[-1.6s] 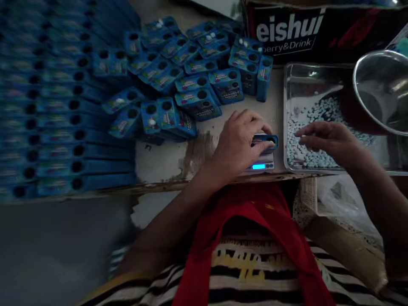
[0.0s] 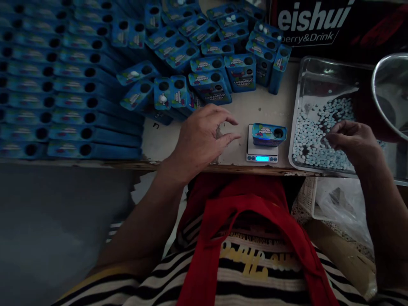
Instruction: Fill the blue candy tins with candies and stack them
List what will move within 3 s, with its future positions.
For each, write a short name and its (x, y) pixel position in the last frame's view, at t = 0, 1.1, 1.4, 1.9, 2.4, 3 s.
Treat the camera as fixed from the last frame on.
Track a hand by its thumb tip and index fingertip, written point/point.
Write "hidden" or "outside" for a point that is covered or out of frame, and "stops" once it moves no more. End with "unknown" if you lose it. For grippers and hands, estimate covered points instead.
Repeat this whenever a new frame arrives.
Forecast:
left hand: (238, 133)/(237, 125) (236, 127)/(229, 122) (226, 130)/(223, 122) (233, 137)/(235, 128) (263, 142)/(266, 119) (260, 145)/(266, 112)
right hand: (320, 136)/(329, 135) (304, 143)/(299, 139) (308, 141)/(314, 140) (283, 124)/(291, 125) (291, 121)/(291, 123) (292, 67)/(291, 63)

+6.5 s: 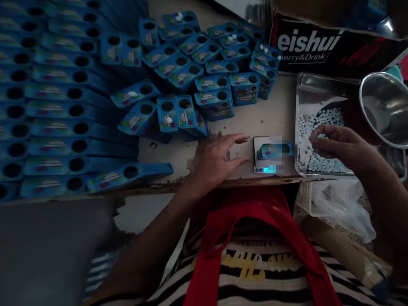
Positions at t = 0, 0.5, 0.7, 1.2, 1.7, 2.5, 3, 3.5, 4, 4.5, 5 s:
blue candy tin: (277, 150) (277, 150) (278, 150) (289, 140) (286, 136) (292, 141) (295, 132) (290, 132) (275, 132) (13, 124) (122, 136)
left hand: (251, 157)/(249, 138) (267, 163)/(260, 136) (274, 156)/(274, 142) (280, 141)/(295, 133) (285, 144)/(297, 139) (290, 146)/(296, 138) (298, 137)/(293, 129) (290, 140)/(286, 129) (272, 143)/(263, 125) outside (74, 145)/(80, 117)
right hand: (311, 140)/(312, 141) (299, 142)/(299, 142) (309, 143)/(308, 135) (306, 134)/(304, 138) (304, 139)/(303, 137) (305, 138)/(296, 132) (312, 130)/(308, 109) (310, 131)/(302, 122) (305, 129)/(302, 130) (150, 143)/(102, 103) (161, 131)/(152, 120)

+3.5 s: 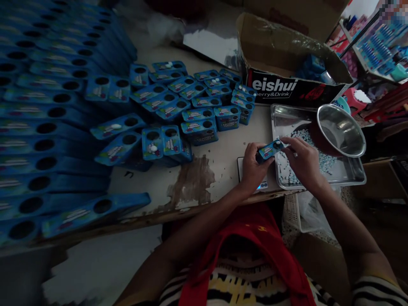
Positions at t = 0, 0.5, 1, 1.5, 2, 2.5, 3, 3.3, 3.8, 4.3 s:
blue candy tin: (270, 150) (252, 153) outside (15, 185) (76, 189) (115, 188) stops
blue candy tin: (98, 88) (98, 88) (98, 88) (98, 88) (98, 88) (48, 40) (253, 155) (254, 164) (257, 168) (257, 168)
blue candy tin: (117, 127) (117, 127) (117, 127) (117, 127) (117, 127) (117, 127) (149, 122) (157, 116) stops
blue candy tin: (119, 149) (119, 149) (119, 149) (119, 149) (119, 149) (119, 149) (150, 138) (161, 131) stops
left hand: (270, 158)/(265, 149) (253, 162)/(244, 147) outside (47, 183)/(57, 154) (89, 191)/(111, 173) (38, 162)/(50, 142) (155, 149)/(151, 121) (169, 144)/(153, 115) (155, 179)/(150, 139) (219, 181)/(221, 164)
right hand: (284, 149)/(277, 142) (281, 147)/(279, 148) (128, 173)/(79, 138) (141, 160)/(132, 150) (113, 101)/(108, 72) (50, 68)/(26, 18) (244, 157)/(262, 150) (246, 169)/(257, 159) (286, 170)/(291, 148) (292, 159)/(293, 159)

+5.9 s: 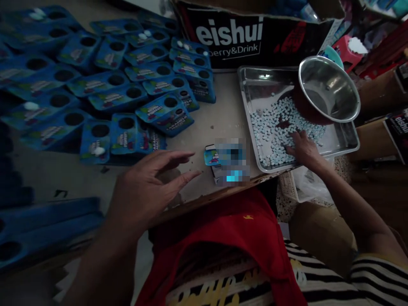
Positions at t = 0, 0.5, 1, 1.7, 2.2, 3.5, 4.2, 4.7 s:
blue candy tin: (225, 156) (225, 156) (225, 156) (225, 156) (225, 156) (225, 155) outside outside
blue candy tin: (126, 134) (126, 134) (126, 134) (126, 134) (126, 134) (126, 134) (126, 134) (147, 149)
left hand: (196, 168)/(193, 154) (194, 160)/(185, 145) (203, 165)/(196, 147) (194, 171)/(190, 147) (193, 172)/(187, 150) (216, 169)/(213, 143) outside outside
right hand: (288, 148)/(291, 138) (279, 128)/(285, 129) (261, 136)/(266, 136) (239, 147)/(231, 155) unknown

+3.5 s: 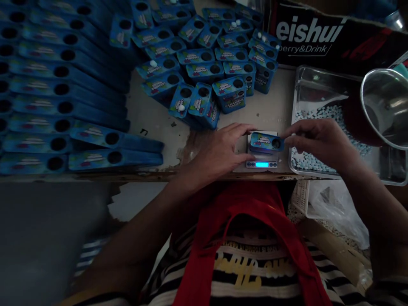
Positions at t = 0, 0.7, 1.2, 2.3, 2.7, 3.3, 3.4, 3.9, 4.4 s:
blue candy tin: (266, 143) (80, 71) (60, 96) (110, 129) stops
blue candy tin: (201, 101) (201, 101) (207, 118) (263, 140) (263, 140) (263, 140) (263, 140) (264, 140) (307, 123)
left hand: (253, 154)/(258, 130) (98, 81)/(83, 51) (63, 92)/(92, 78) (153, 168)/(152, 125) (202, 149)/(211, 139) (211, 140)/(215, 133) (209, 142)/(214, 133) (258, 152)/(254, 129) (299, 122)/(310, 126)
right hand: (281, 140)/(279, 139) (237, 113)/(233, 105) (227, 119)/(234, 124) (306, 143)/(303, 141) (281, 159)/(278, 156) (306, 147)/(311, 132) (307, 144)/(308, 135) (307, 143)/(310, 140) (315, 119)/(304, 125)

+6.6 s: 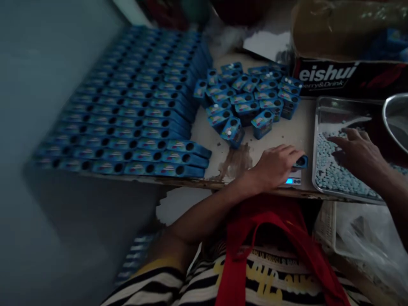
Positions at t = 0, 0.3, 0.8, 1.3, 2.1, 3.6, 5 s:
blue candy tin: (298, 162) (185, 103) (172, 124) (182, 129) (200, 137) stops
blue candy tin: (232, 131) (232, 131) (234, 137) (290, 158) (290, 156) hidden (299, 155)
left hand: (287, 164)/(300, 153) (188, 108)/(181, 84) (178, 122)/(183, 112) unknown
right hand: (329, 149)/(322, 143) (257, 130)/(248, 129) (247, 132)/(246, 136) (299, 164)/(300, 166) (329, 169)/(329, 165) (365, 156)/(359, 151) (312, 155)/(312, 155)

